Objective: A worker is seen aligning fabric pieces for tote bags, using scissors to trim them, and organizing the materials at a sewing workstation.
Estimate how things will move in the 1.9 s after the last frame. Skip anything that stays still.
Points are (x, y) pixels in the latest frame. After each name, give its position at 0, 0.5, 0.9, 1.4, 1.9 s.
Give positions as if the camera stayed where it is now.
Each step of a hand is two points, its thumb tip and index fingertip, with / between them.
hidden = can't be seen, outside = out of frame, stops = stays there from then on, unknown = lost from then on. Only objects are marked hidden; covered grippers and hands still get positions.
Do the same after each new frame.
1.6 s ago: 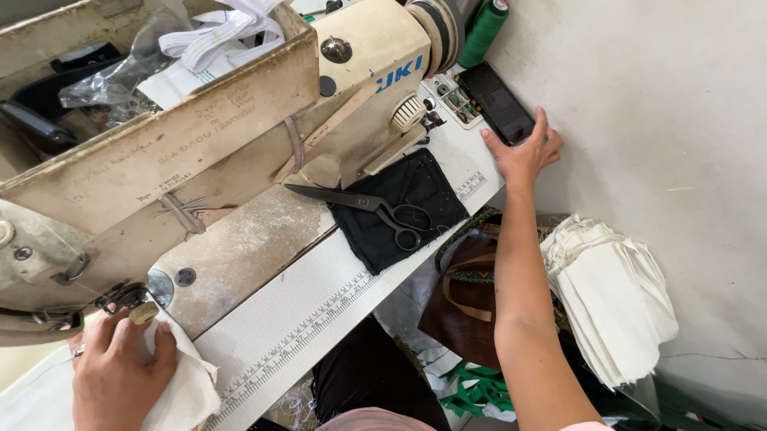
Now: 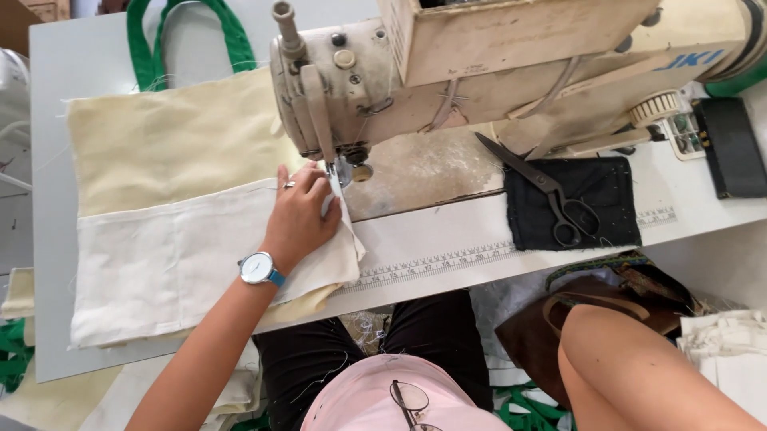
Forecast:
cream and white tote bag panel with green handles: (198, 204) (197, 202) (195, 207) (188, 208) (187, 216)
left hand: (338, 199)/(329, 195) (337, 199)/(328, 195) (334, 204)/(325, 199) (335, 207)/(328, 199) (364, 280)/(355, 275)

